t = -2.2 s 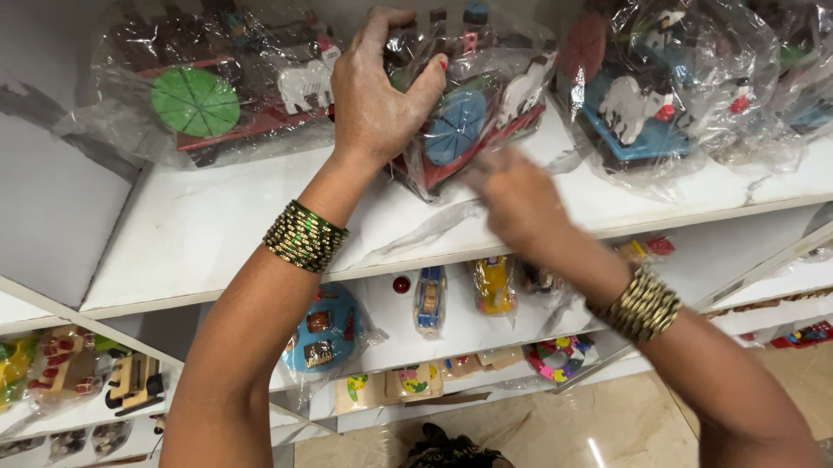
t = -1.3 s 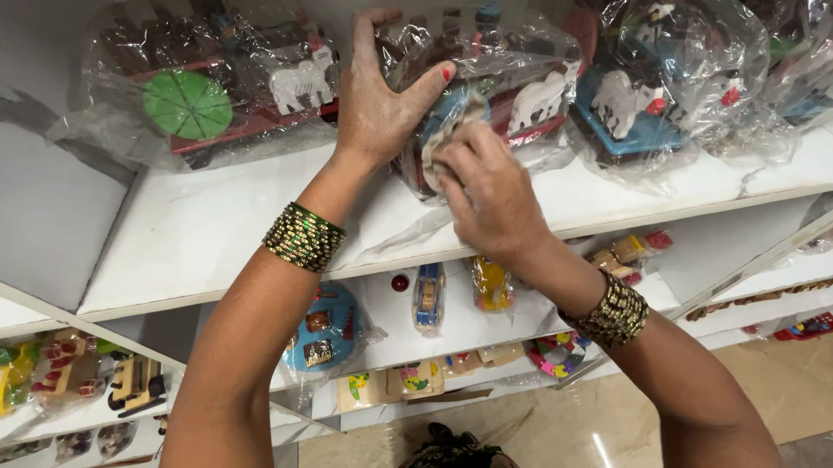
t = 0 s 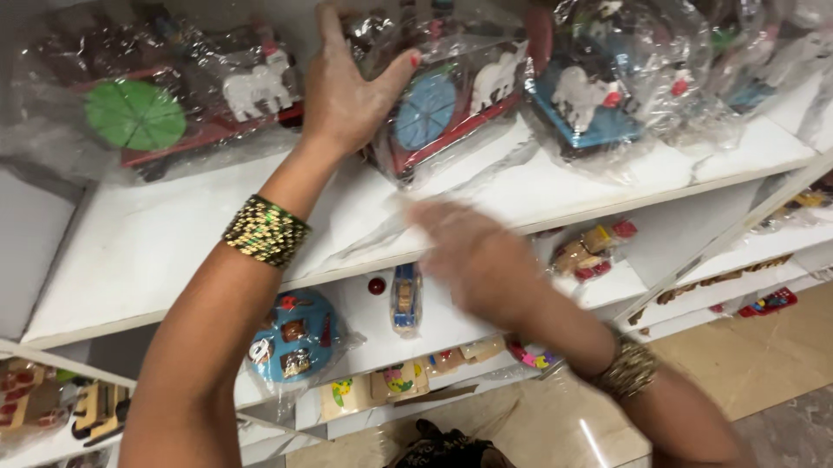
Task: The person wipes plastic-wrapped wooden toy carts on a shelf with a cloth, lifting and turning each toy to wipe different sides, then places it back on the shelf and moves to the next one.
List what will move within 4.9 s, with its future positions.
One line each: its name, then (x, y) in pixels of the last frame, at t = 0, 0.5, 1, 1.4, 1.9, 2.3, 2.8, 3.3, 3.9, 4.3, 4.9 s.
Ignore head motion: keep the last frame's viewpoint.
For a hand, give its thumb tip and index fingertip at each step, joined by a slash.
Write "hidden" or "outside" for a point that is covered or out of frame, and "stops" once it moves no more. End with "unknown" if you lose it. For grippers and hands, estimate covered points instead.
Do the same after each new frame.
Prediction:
beige cloth: (406, 208) (704, 156) (685, 159) (681, 166) (670, 167) (670, 167) (658, 173) (812, 82) (743, 41) (409, 200) (351, 199)
wrapped red toy cart with blue wheels: (445, 94) (449, 94) (471, 93) (467, 95) (478, 103) (522, 84) (509, 90) (505, 87) (516, 79) stops
left hand: (415, 56)/(344, 7) (400, 62)/(345, 9) (406, 59)/outside (508, 44)/outside (426, 12)/(427, 37) (447, 14)/outside (434, 59)/(411, 58) (425, 70)/(414, 64) (421, 15)/outside (256, 4)/outside (277, 9)/(257, 42)
right hand: (447, 258)/(439, 221) (749, 158)/(702, 161) (708, 182)/(683, 166) (707, 191)/(687, 167) (697, 194)/(680, 170) (695, 196)/(678, 172) (685, 199)/(669, 180) (811, 129)/(813, 92) (714, 113)/(717, 82) (450, 229)/(420, 200) (386, 215)/(375, 194)

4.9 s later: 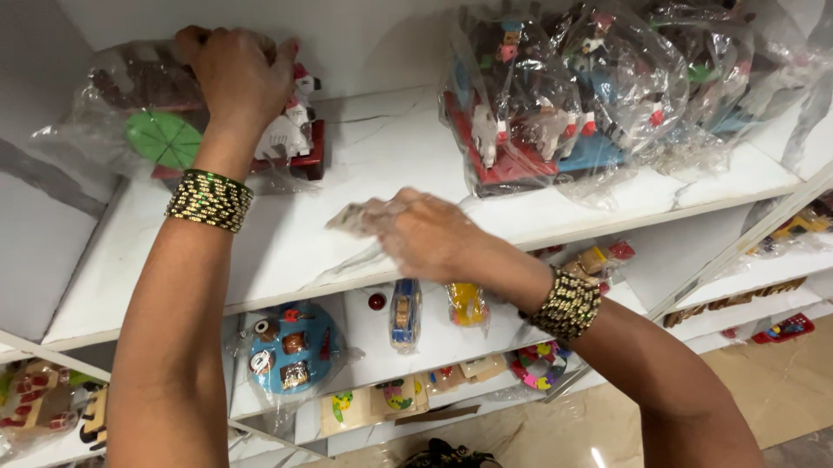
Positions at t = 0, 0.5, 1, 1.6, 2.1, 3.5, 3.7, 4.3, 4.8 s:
beige cloth: (357, 218) (428, 215) (466, 103) (356, 114) (349, 197) (377, 123) (361, 135) (348, 140) (284, 145)
wrapped red toy cart with green wheels: (208, 124) (348, 146) (371, 150) (375, 149) (378, 145) (323, 150) (317, 157) (307, 163) (297, 165)
left hand: (293, 45)/(273, 74) (381, 72)/(329, 102) (356, 54)/(350, 42) (363, 65)/(370, 63) (366, 52)/(376, 38) (292, 171)/(279, 166) (266, 181)/(258, 172) (236, 190)/(236, 172) (217, 148)/(231, 146)
right hand: (390, 235)/(380, 214) (447, 227)/(430, 214) (489, 122)/(474, 99) (386, 156)/(360, 139) (370, 236)/(349, 214) (385, 163)/(376, 146) (389, 161)/(377, 146) (367, 156)/(369, 145) (284, 167)/(296, 147)

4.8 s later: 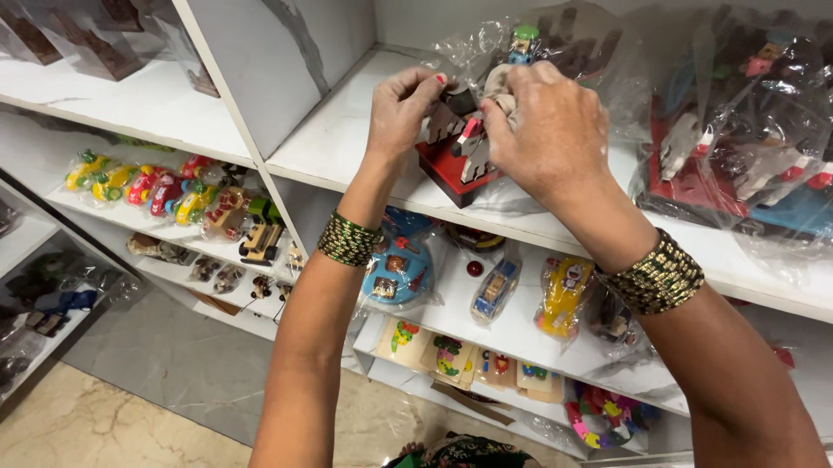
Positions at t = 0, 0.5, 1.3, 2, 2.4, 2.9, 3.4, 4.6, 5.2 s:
beige cloth: (500, 91) (484, 96) (569, 107) outside (413, 78) (493, 23) (585, 131) (523, 157) (499, 195)
wrapped red toy cart with green wheels: (508, 110) (511, 110) (514, 103) (514, 107) (518, 110) (517, 119) (528, 114) stops
left hand: (440, 77)/(449, 79) (442, 54)/(443, 69) (496, 150)/(419, 65) (473, 153)/(424, 80) (472, 157)/(421, 89) (476, 164)/(426, 86) (475, 158)/(435, 104) (480, 164)/(435, 109) (490, 171)/(437, 117)
right hand: (490, 110)/(508, 98) (479, 99)/(512, 96) (538, 148)/(546, 121) (624, 48)/outside (469, 89)/(431, 71) (541, 66)/(520, 27) (592, 157)/(599, 117) (523, 197)/(522, 179) (506, 219)/(503, 204)

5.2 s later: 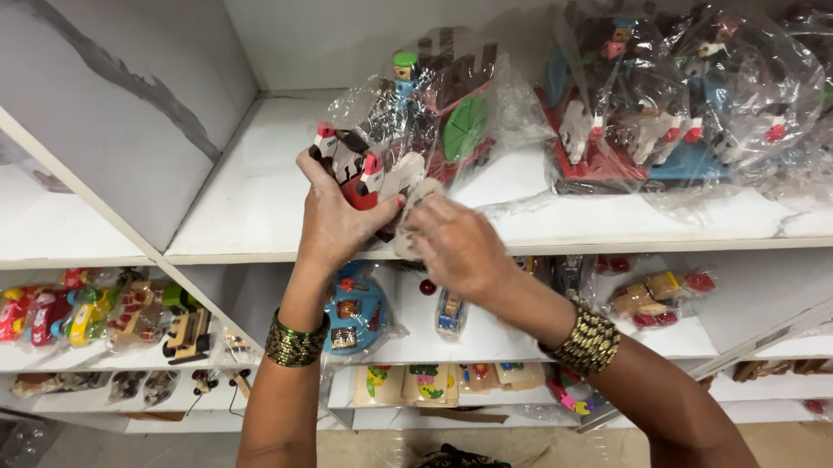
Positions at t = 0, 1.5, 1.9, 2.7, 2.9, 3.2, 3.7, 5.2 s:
beige cloth: (416, 214) (433, 175) (504, 36) (392, 84) (447, 30) (492, 33) hidden (482, 51)
wrapped red toy cart with green wheels: (416, 130) (433, 136) (451, 133) (433, 157) (427, 148) (451, 132) (444, 120) (443, 126)
left hand: (400, 195)/(332, 156) (415, 214)/(348, 159) (415, 203)/(351, 69) (452, 156)/(420, 109) (454, 157)/(391, 97) (481, 186)/(414, 127) (359, 100)/(350, 81) (391, 70)/(375, 94)
right hand: (430, 236)/(423, 222) (471, 185)/(458, 161) (539, 69)/(523, 24) (459, 101)/(420, 87) (479, 62)/(463, 40) (515, 48)/(498, 26) (526, 63)/(530, 47) (503, 91)/(494, 65)

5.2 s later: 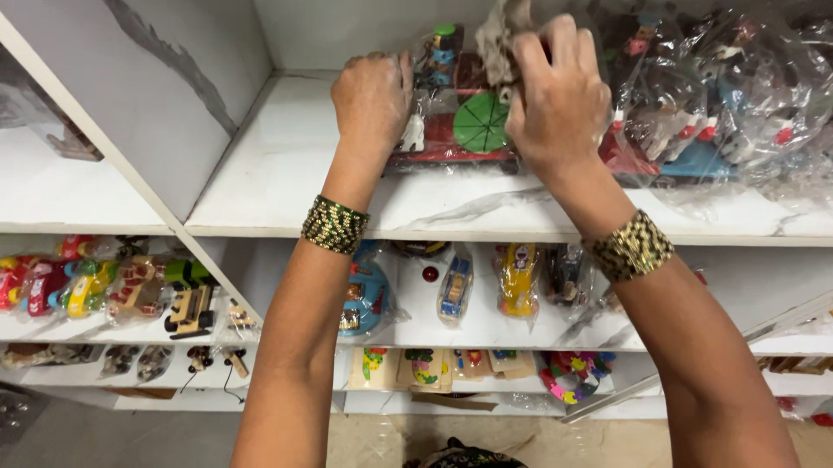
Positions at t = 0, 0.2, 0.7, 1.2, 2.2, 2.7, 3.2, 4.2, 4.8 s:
beige cloth: (501, 42) (420, 55) (541, 39) outside (481, 49) (478, 76) (470, 91) (434, 16) (447, 32)
wrapped red toy cart with green wheels: (456, 114) (448, 113) (467, 106) (467, 106) (452, 141) (415, 139) (406, 135) (408, 140) (391, 146)
left hand: (408, 55)/(389, 79) (405, 61)/(392, 74) (413, 57)/(397, 80) (413, 60)/(401, 81) (381, 40)/outside (387, 28)/(405, 38) (392, 38)/(423, 45) (388, 15)/(429, 29) (411, 37)/(427, 32)
right hand: (519, 83)/(512, 56) (459, 95)/(444, 62) (552, 61)/(557, 50) (512, 31)/(511, 13) (503, 104)/(489, 89) (477, 127)/(458, 120) (479, 139)/(482, 131) (470, 33)/(453, 16) (462, 66)/(450, 55)

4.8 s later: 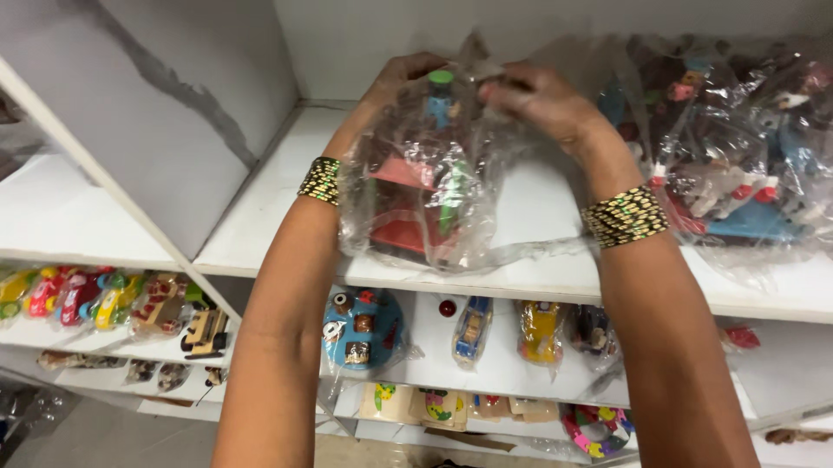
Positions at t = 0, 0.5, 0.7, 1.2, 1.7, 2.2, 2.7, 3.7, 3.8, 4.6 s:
beige cloth: (479, 62) (515, 112) (513, 125) (535, 106) (514, 54) (482, 100) (440, 158) (417, 370) (415, 295) (491, 222)
wrapped red toy cart with green wheels: (416, 175) (415, 177) (415, 180) (422, 177) (458, 181) (459, 179) (454, 189) (471, 177) stops
left hand: (440, 69)/(458, 64) (451, 43)/(448, 51) (454, 44)/(452, 44) (460, 46)/(459, 45) (431, 46)/(444, 58) (442, 34)/(478, 81) (469, 46)/(459, 89) (475, 55)/(454, 86) (473, 60)/(454, 86) (471, 62)/(454, 80)
right hand: (493, 96)/(481, 85) (513, 63)/(523, 105) (493, 103)/(513, 130) (513, 81)/(523, 94) (515, 70)/(506, 72) (492, 82)/(499, 86) (509, 149)/(484, 143) (458, 374)/(425, 362) (464, 308)/(434, 291) (514, 224)/(507, 193)

